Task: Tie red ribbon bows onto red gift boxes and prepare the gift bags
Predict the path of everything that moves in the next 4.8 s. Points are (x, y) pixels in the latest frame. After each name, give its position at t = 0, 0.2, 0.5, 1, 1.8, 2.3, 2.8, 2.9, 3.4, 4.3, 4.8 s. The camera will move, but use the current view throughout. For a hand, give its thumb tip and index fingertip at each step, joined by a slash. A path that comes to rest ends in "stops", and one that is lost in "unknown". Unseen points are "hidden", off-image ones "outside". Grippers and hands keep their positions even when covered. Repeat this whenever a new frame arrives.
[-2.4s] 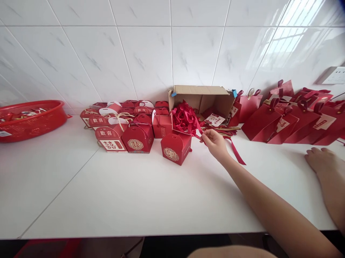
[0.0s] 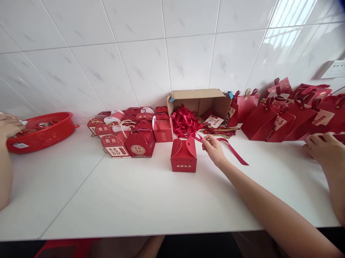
single red satin ribbon: (225, 142) (224, 142) (205, 139) (213, 145) (209, 149) (209, 148) (209, 149) (209, 149) (204, 155) (205, 132) (203, 151)
bunch of red ribbons: (184, 121) (184, 121) (184, 121) (184, 121) (184, 121) (184, 121) (184, 121) (184, 121) (184, 121) (184, 121) (194, 95)
right hand: (202, 138)/(204, 143) (201, 138)/(203, 143) (202, 133)/(205, 136) (208, 139)/(212, 143) (203, 144)/(207, 148) (203, 142)/(206, 147) (202, 144)/(204, 148) (200, 143)/(200, 146) (189, 139)/(184, 141) (229, 99)/(221, 103) (210, 108)/(212, 118)

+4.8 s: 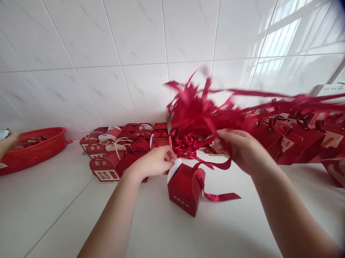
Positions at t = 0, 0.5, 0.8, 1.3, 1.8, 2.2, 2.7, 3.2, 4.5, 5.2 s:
red gift box with petal flaps: (185, 188) (184, 190) (184, 192) (185, 192) (186, 191) (186, 193) (185, 193) (191, 200) stops
single red satin ribbon: (211, 186) (211, 197) (210, 197) (211, 196) (213, 197) (211, 197) (209, 202) (214, 207) stops
bunch of red ribbons: (197, 115) (185, 138) stops
left hand: (177, 164)/(174, 162) (174, 164)/(172, 161) (177, 165)/(175, 162) (175, 169)/(173, 172) (176, 164)/(172, 168) (184, 168)/(176, 170) (179, 166)/(174, 167) (177, 174)/(177, 174) (179, 167)/(178, 170) (171, 158)/(172, 159)
right hand: (217, 132)/(220, 144) (187, 166)/(194, 174) (182, 171)/(194, 178) (180, 172)/(189, 181) (187, 174)/(192, 183) (189, 176)/(195, 185) (188, 172)/(182, 172) (181, 174)/(180, 176) (184, 168)/(186, 170) (184, 171)/(179, 169)

